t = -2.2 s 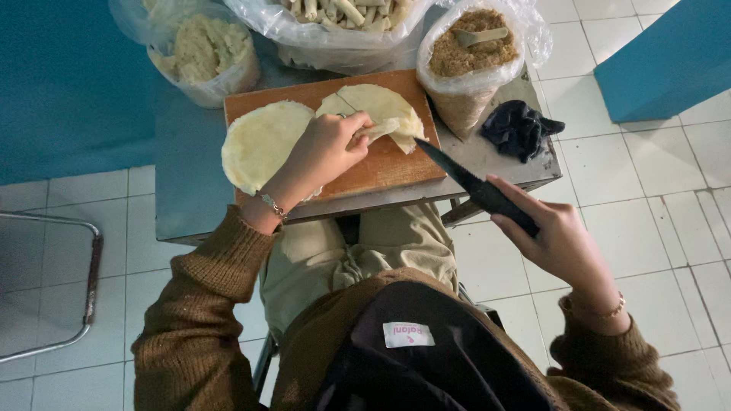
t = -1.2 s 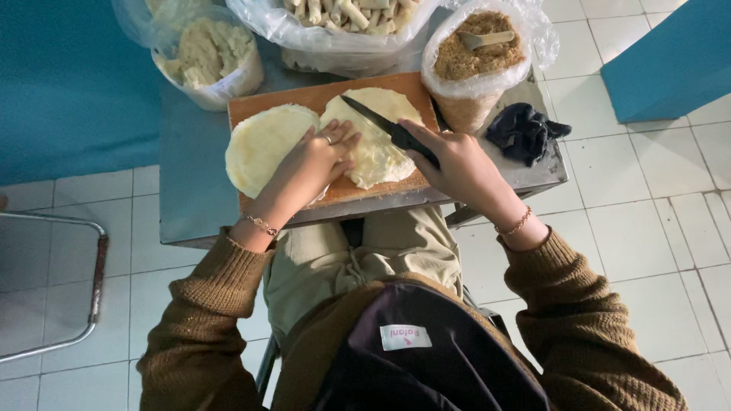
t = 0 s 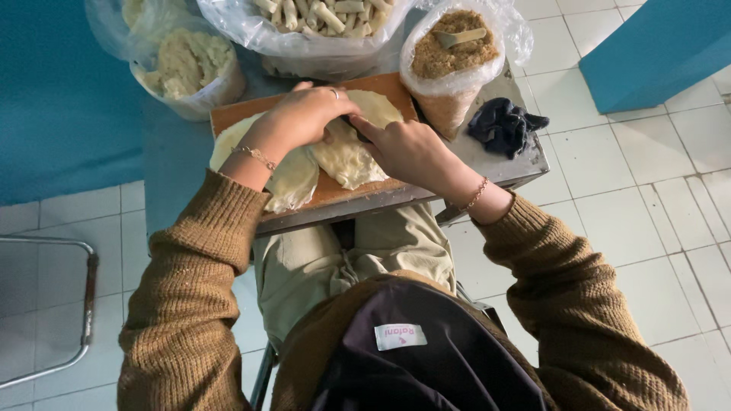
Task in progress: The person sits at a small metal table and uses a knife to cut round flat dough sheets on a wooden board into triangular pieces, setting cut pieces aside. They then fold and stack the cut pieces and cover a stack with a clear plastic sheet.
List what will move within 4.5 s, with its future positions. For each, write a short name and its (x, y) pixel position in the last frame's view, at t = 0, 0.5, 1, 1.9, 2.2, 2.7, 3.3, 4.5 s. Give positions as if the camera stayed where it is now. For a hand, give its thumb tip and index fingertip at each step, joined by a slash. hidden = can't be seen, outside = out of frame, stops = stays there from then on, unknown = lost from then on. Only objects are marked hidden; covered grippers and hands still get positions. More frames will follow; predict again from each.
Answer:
black-handled knife: (354, 123) (383, 146) (436, 189) (437, 191) (438, 192) (459, 194) (311, 71) (311, 65)
pale dough sheet stack, half-round portion: (377, 108) (377, 108) (377, 108) (377, 108) (377, 108) (377, 108) (376, 137) (371, 134)
pale dough sheet stack, wedge portion: (345, 156) (345, 156) (345, 156) (347, 145) (339, 129) (336, 135) (327, 137) (265, 82)
left hand: (326, 135)/(356, 112) (322, 133)/(355, 116) (338, 128)/(359, 107) (355, 163)/(359, 151) (336, 148)/(328, 148) (337, 159)/(329, 153) (341, 163)/(341, 148) (229, 65)/(230, 83)
right hand: (365, 146)/(356, 117) (410, 175)/(391, 144) (465, 221)/(450, 185) (460, 224)/(446, 188) (462, 223)/(447, 184) (481, 223)/(465, 183) (331, 119)/(308, 101) (327, 114)/(303, 79)

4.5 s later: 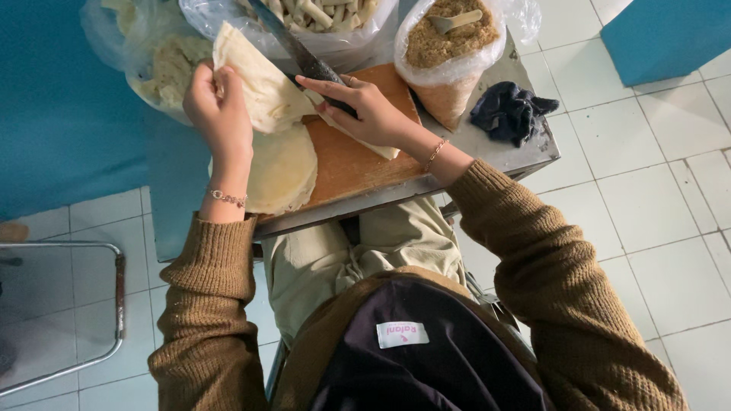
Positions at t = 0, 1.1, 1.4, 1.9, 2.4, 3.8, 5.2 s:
black-handled knife: (306, 62) (347, 138) (345, 136) (327, 132) (378, 162) (360, 126) (360, 135)
pale dough sheet stack, half-round portion: (365, 131) (365, 113) stops
pale dough sheet stack, wedge portion: (260, 82) (326, 162) (322, 163) (318, 163) (320, 163) (329, 145) (330, 144)
left hand: (225, 67)/(229, 85) (314, 118)/(295, 115) (307, 120)/(292, 121) (303, 124)/(287, 126) (299, 125)/(282, 126) (314, 104)/(309, 101) (323, 104)/(310, 99)
right hand: (326, 110)/(299, 76) (373, 173)/(360, 128) (371, 170)/(358, 125) (357, 165)/(334, 128) (400, 194)/(385, 151) (376, 162)/(368, 117) (378, 167)/(371, 125)

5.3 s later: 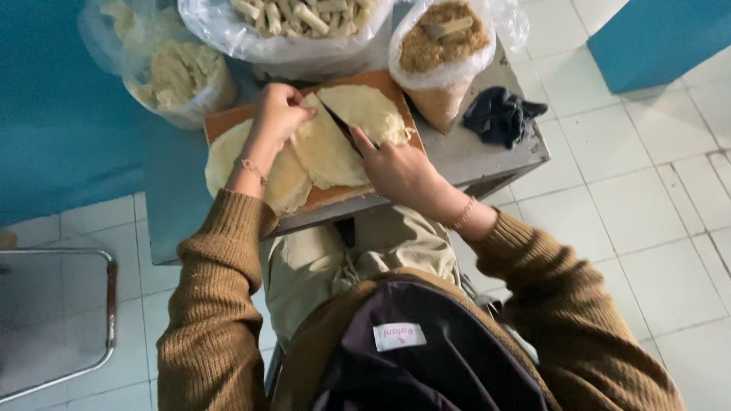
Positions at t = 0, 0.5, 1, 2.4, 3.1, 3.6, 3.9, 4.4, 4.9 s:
black-handled knife: (348, 134) (385, 166) (336, 127) (336, 155) (335, 156) (335, 157) (332, 155) (342, 154) (330, 107)
pale dough sheet stack, wedge portion: (324, 148) (318, 151) (319, 160) (312, 172) (312, 173) (310, 176) (312, 175) (309, 173) (309, 164)
left hand: (319, 109)/(309, 106) (300, 115)/(301, 102) (301, 123)/(290, 104) (303, 139)/(294, 120) (304, 138)/(300, 128) (305, 139)/(299, 128) (306, 141)/(299, 130) (288, 146)/(277, 125) (284, 142)/(266, 128)
right hand: (368, 167)/(358, 125) (401, 205)/(396, 163) (351, 150)/(339, 110) (360, 190)/(343, 152) (359, 187)/(346, 147) (353, 192)/(347, 153) (358, 185)/(342, 148) (362, 191)/(354, 149) (359, 141)/(339, 101)

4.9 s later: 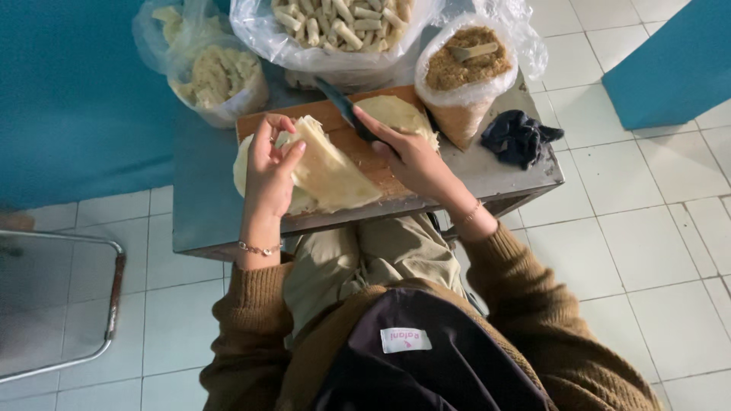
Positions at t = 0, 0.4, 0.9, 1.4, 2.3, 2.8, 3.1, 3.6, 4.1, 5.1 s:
black-handled knife: (353, 116) (413, 113) (461, 83) (440, 91) (388, 190) (387, 188) (386, 188) (386, 187) (380, 180) (383, 181)
pale dough sheet stack, wedge portion: (328, 169) (335, 188) (359, 180) (370, 165) (369, 169) (365, 173) (359, 180) stops
left hand: (307, 146)/(290, 131) (288, 184)/(261, 169) (340, 196)/(328, 161) (351, 163)/(334, 151) (344, 169)/(332, 161) (334, 165)/(334, 162) (343, 172)/(373, 144) (345, 181)/(389, 163) (353, 180)/(396, 169) (354, 183)/(395, 160)
right hand: (377, 151)/(362, 112) (370, 220)/(377, 156) (399, 188)/(414, 166) (395, 153)/(420, 153) (403, 230)/(401, 182) (403, 234)/(397, 180) (401, 236)/(398, 182) (400, 229)/(397, 176) (403, 233)/(393, 184) (400, 235)/(397, 190)

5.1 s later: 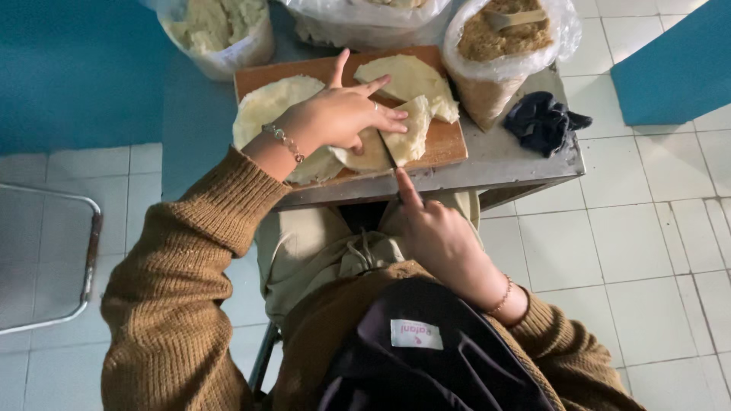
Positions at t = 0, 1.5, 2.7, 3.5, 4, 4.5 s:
black-handled knife: (391, 158) (403, 181) (479, 165) (486, 164) (475, 162) (504, 158)
pale dough sheet stack, half-round portion: (409, 81) (409, 81) (409, 81) (409, 81) (409, 81) (392, 76)
pale dough sheet stack, wedge portion: (363, 153) (355, 152) (384, 131) (199, 99) (202, 125) (202, 125)
pale dough sheet stack, wedge portion: (408, 130) (408, 130) (403, 130) (203, 93) (198, 119) (198, 119)
left hand: (356, 157)/(402, 135) (353, 167)/(339, 140) (396, 130)/(371, 101) (194, 97)/(161, 52) (195, 106)/(173, 89) (444, 108)/(450, 100)
right hand: (403, 216)/(405, 168) (426, 236)/(419, 184) (493, 201)/(492, 153) (500, 196)/(497, 150) (488, 195)/(484, 151) (516, 192)/(516, 144)

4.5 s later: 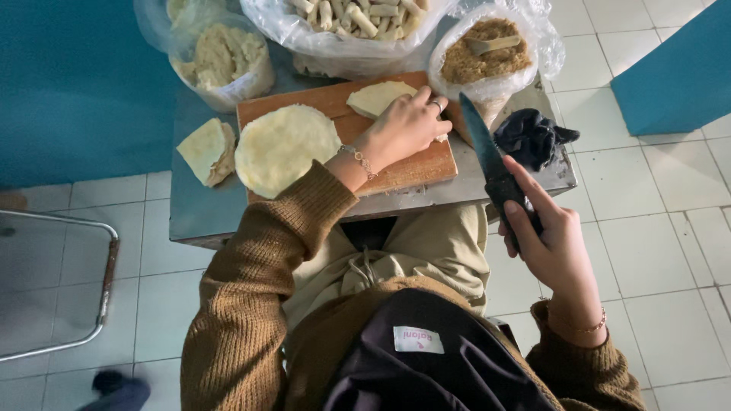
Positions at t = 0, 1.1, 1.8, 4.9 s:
black-handled knife: (496, 172) (496, 175) (413, 160) (449, 172)
pale dough sheet stack, half-round portion: (386, 100) (380, 127) stops
left hand: (440, 127)/(445, 120) (391, 136)/(380, 132) (346, 69)/(342, 74) (257, 27)/(231, 17)
right hand: (510, 205)/(507, 159) (507, 203)/(504, 159) (428, 192)/(419, 149) (469, 202)/(463, 161)

